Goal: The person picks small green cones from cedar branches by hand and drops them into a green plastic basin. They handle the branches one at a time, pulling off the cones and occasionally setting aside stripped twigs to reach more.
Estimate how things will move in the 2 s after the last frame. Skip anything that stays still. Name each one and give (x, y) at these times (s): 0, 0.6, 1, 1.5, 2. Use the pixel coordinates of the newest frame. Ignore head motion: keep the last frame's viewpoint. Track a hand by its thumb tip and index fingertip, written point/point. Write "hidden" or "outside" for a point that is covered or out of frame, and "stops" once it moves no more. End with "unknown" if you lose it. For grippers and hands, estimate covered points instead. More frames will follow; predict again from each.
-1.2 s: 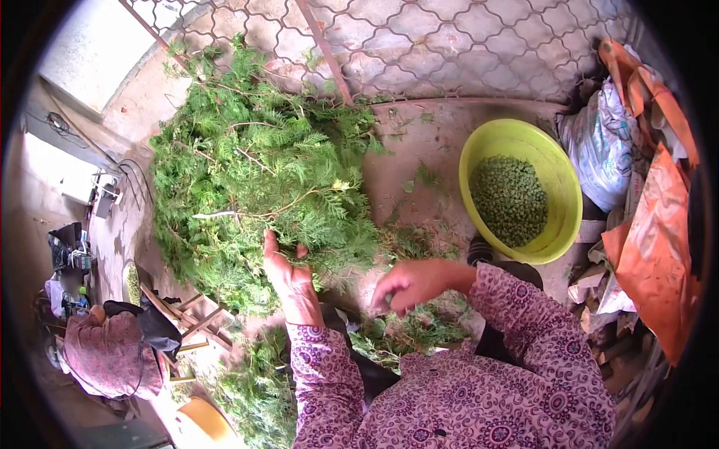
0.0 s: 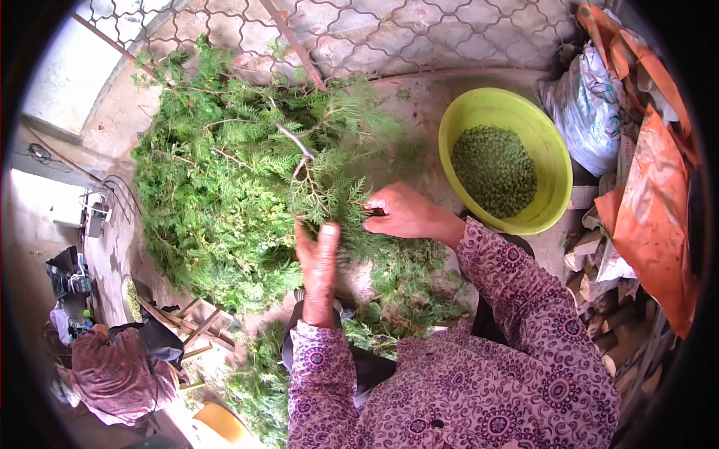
leafy green cedar branch: (324, 180) (321, 201) (311, 212) stops
left hand: (329, 223)/(308, 211) (335, 219)/(347, 214) (297, 216)/(305, 208) (309, 217)/(314, 213) (283, 218)/(296, 206)
right hand: (367, 226)/(381, 217) (350, 237)/(346, 217) (354, 242)/(357, 231) (346, 250)/(350, 234) (347, 264)/(355, 276)

